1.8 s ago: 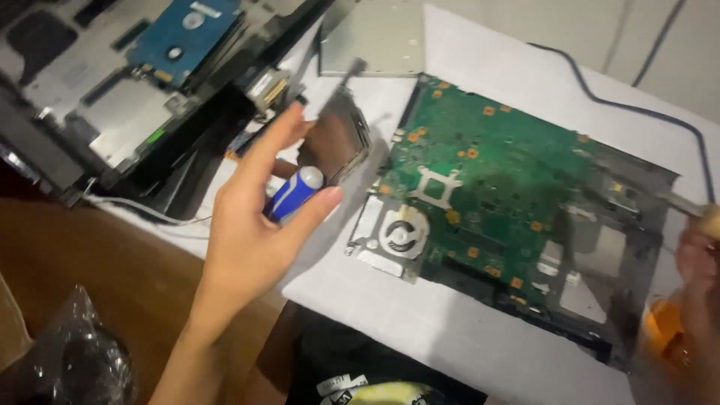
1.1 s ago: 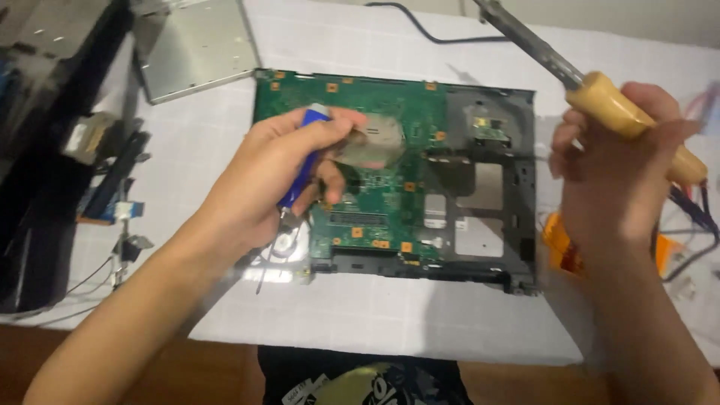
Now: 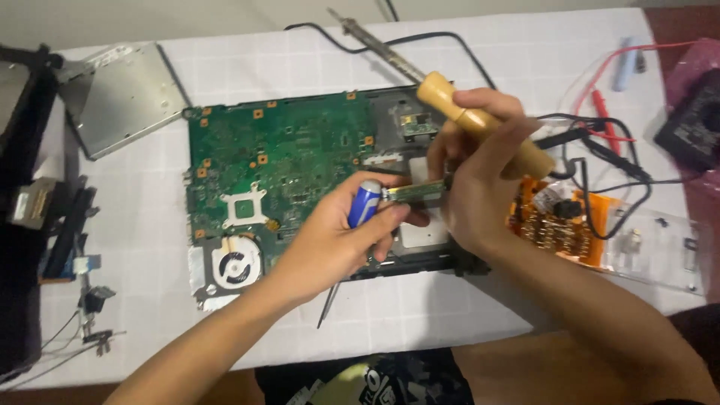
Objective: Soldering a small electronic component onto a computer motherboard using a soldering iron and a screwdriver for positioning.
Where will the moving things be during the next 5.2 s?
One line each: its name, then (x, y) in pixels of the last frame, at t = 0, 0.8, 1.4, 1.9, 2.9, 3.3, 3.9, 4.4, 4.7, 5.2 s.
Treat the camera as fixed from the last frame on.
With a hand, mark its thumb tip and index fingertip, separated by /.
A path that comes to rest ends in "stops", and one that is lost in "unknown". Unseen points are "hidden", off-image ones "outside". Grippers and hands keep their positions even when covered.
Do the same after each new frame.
soldering iron with wooden handle: (436, 90) (445, 82) (460, 81) (466, 80) (471, 75) stops
blue and grey screwdriver: (356, 223) (235, 210) (145, 256) (181, 229) stops
metal card reader module with green board: (414, 191) (421, 195) (433, 191) (431, 193) (438, 184) (441, 179) stops
small round yellow component: (272, 225) hidden hidden hidden hidden hidden (415, 198) stops
left hand: (403, 209)/(403, 190) (280, 223)/(258, 181) (260, 242)/(274, 211) (364, 225)/(362, 214) (416, 202)/(418, 182) (416, 198)/(425, 180) (420, 199)/(415, 186) (421, 200)/(412, 182) (420, 203)/(412, 193) (422, 208)/(418, 198)
right hand: (535, 122)/(462, 100) (524, 110)/(476, 98) (533, 108)/(490, 96) (552, 109)/(488, 97) (550, 102)/(488, 98) (547, 102)/(487, 99) (548, 104)/(489, 100) (547, 103)/(488, 98) (543, 102)/(486, 98) (541, 102)/(486, 97)

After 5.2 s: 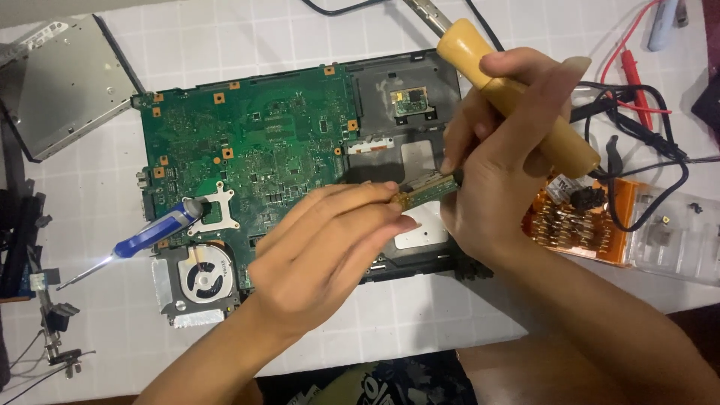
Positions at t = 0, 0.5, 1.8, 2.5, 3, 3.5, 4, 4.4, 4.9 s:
soldering iron with wooden handle: (461, 43) (462, 41) (462, 38) (465, 35) (459, 37) (612, 37) (601, 116) (582, 133) (569, 137)
metal card reader module with green board: (426, 187) (427, 188) (429, 182) (425, 181) (421, 178) (380, 154) (368, 147) stops
small round yellow component: (402, 201) (398, 204) (404, 192) (403, 193) (399, 184) (354, 163) (345, 154) (344, 156) (342, 159)
left hand: (405, 226)/(400, 212) (414, 225)/(391, 207) (395, 197)/(399, 187) (416, 218)/(393, 174) (396, 200)/(385, 179) (352, 178)/(339, 159) (343, 171)/(331, 148) (341, 172)/(331, 151) (338, 175)/(328, 155)
right hand: (569, 85)/(488, 76) (571, 84)/(487, 75) (565, 72)/(486, 67) (573, 69)/(487, 67) (578, 64)/(485, 64) (634, 43)/(658, 12) (710, 66)/(665, 91) (686, 81)/(642, 104) (612, 103)/(619, 121)

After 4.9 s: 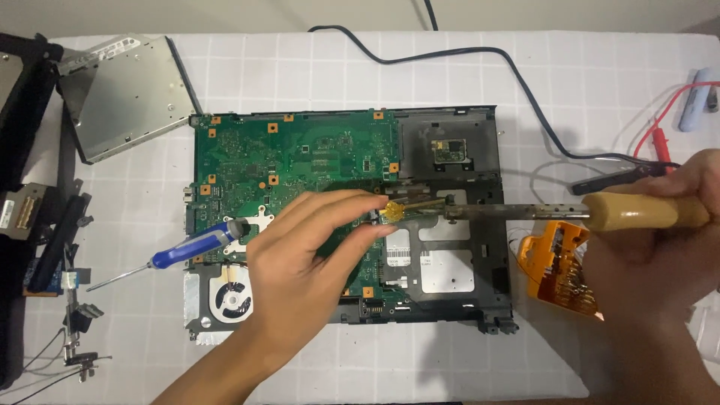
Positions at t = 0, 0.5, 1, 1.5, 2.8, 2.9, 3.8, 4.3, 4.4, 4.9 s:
metal card reader module with green board: (416, 207) (417, 208) (416, 209) (416, 209) (426, 205) stops
small round yellow component: (394, 211) (393, 213) (393, 214) (393, 212) (403, 209) (404, 209) (407, 211) stops
left hand: (388, 226)/(382, 206) (388, 227)/(382, 208) (388, 227)/(382, 208) (388, 228)/(381, 206) (390, 228)/(393, 213) (389, 229)/(394, 214) stops
right hand: (650, 187)/(658, 206) (665, 187)/(652, 204) (626, 198)/(654, 199) (682, 177)/(653, 199) (703, 172)/(672, 201) (696, 174)/(669, 200) (676, 181)/(664, 200) (615, 194)/(656, 199) (611, 184)/(658, 196) (643, 188)/(666, 198)

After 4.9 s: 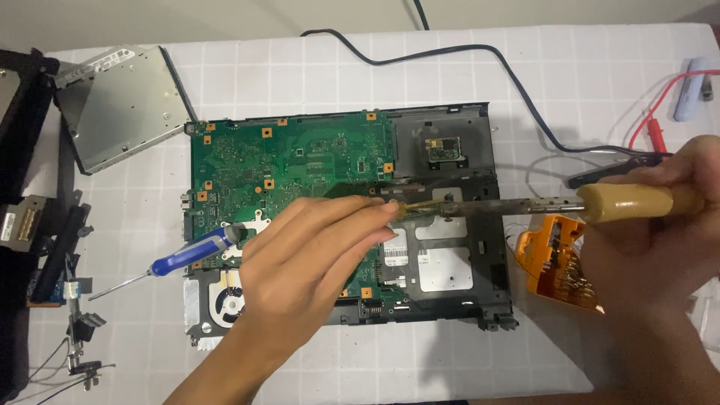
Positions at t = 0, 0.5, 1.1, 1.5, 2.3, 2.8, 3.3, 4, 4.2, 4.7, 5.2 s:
soldering iron with wooden handle: (600, 202) (607, 202) (601, 203) (599, 205) (601, 206) (605, 205) (604, 206) (611, 197) (613, 194) (612, 192) (578, 124)
small round yellow component: (399, 210) (401, 211) (400, 210) (399, 210) (400, 209) (401, 211) (399, 210) (388, 209) (385, 210) stops
left hand: (387, 230)/(389, 214) (388, 229)/(389, 212) (388, 228)/(388, 213) (387, 228)/(389, 214) (389, 227)/(389, 211) (388, 227)/(392, 213) (389, 227)/(390, 214) (388, 227)/(381, 218) (387, 228)/(376, 218) (383, 236)/(346, 222) (385, 236)/(349, 202)
right hand: (636, 179)/(659, 189) (687, 166)/(669, 193) (636, 188)/(662, 190) (604, 180)/(653, 188) (651, 180)/(660, 196) (684, 170)/(665, 193) (679, 174)/(668, 195) (690, 166)/(672, 190) (712, 160)/(673, 180) (708, 158)/(664, 180) (640, 165)/(631, 143)

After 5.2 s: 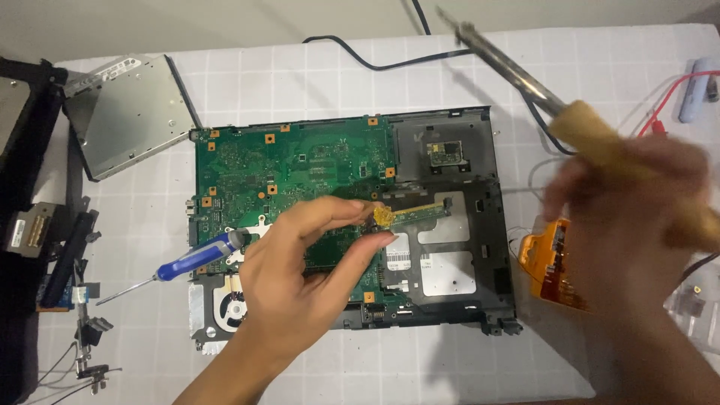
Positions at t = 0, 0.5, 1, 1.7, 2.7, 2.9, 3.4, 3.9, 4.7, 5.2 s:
soldering iron with wooden handle: (579, 126) (515, 144) (494, 153) (492, 155) (495, 156) (508, 150) (575, 99) (609, 93) (523, 138) (349, 173)
metal card reader module with green board: (413, 213) (424, 226) (423, 227) (425, 227) (422, 227) (450, 231) (507, 181) (509, 168) (450, 189) (372, 184)
small round yellow component: (382, 215) (394, 225) (394, 225) (399, 231) (425, 194) (425, 194) (425, 194) hidden hidden (289, 222)
left hand: (387, 239)/(350, 206) (393, 248)/(360, 229) (405, 252)/(378, 212) (396, 239)/(394, 222) (392, 241)/(385, 215) (384, 238)/(383, 209) (404, 214)/(407, 193) (395, 200)/(427, 191) (292, 213)/(298, 198) (292, 226)/(281, 225)
right hand: (643, 166)/(633, 144) (477, 238)/(520, 225) (470, 236)/(513, 224) (471, 237)/(513, 227) (478, 238)/(520, 229) (507, 232)/(554, 215) (556, 188)/(616, 153) (572, 179)/(652, 157) (493, 229)/(537, 211) (344, 232)/(358, 238)

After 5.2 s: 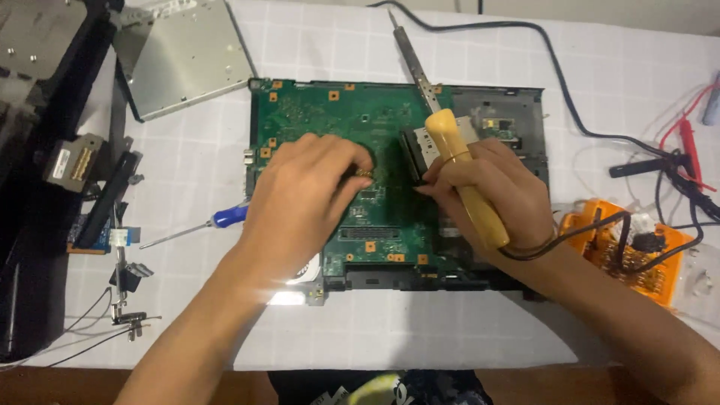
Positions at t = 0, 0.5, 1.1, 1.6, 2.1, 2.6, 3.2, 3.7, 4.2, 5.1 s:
soldering iron with wooden handle: (442, 126) (490, 96) (537, 75) (561, 91) (524, 86) (611, 138) (607, 183) (604, 222) (644, 235) (594, 227)
blue and grey screwdriver: (227, 217) (227, 217) (257, 205) (280, 125) (281, 143) (286, 144) (286, 138) (287, 139) (284, 139) (294, 138)
metal card reader module with green board: (428, 152) (440, 150) (448, 148) (441, 147) stops
small round yellow component: (364, 174) (379, 169) (393, 164) (393, 164) (393, 164) (393, 164) (393, 164) (394, 164) (389, 159) (396, 162)
left hand: (367, 178)/(361, 175) (378, 161)/(382, 159) (280, 215)/(275, 166) (262, 104)/(233, 67) (245, 126)/(234, 125) (245, 126)/(237, 124) (245, 121)/(239, 118) (246, 123)/(239, 120) (242, 123)/(224, 116) (255, 118)/(239, 114)
right hand: (423, 186)/(445, 190) (484, 161)/(501, 147) (605, 110)/(569, 75) (640, 85)/(579, 81) (586, 70)/(541, 72) (602, 138)/(603, 148) unknown

